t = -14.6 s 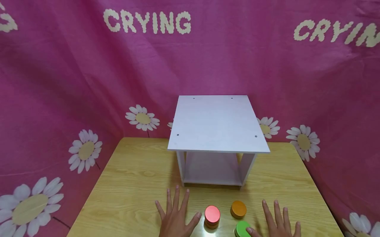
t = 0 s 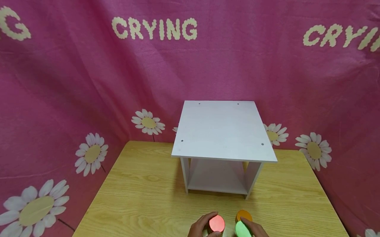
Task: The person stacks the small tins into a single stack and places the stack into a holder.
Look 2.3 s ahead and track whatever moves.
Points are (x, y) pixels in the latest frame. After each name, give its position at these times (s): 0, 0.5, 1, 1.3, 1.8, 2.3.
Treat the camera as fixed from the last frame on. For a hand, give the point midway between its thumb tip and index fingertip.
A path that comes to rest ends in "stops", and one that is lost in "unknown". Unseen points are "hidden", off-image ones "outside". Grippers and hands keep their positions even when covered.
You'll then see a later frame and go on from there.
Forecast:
small round tin with green lid: (243, 230) (240, 229) (237, 228) (235, 226) (233, 225) hidden
right hand: (238, 225) (236, 221) (235, 220) (230, 220) (233, 218) unknown

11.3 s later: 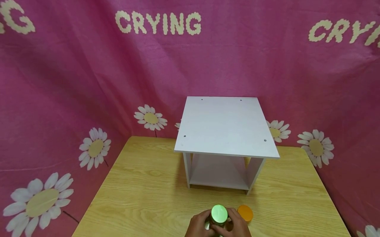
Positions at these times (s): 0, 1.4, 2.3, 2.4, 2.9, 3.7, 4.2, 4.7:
right hand: (216, 211) (217, 212) (217, 212) (217, 212) (218, 213) (222, 212) (225, 211) (231, 207)

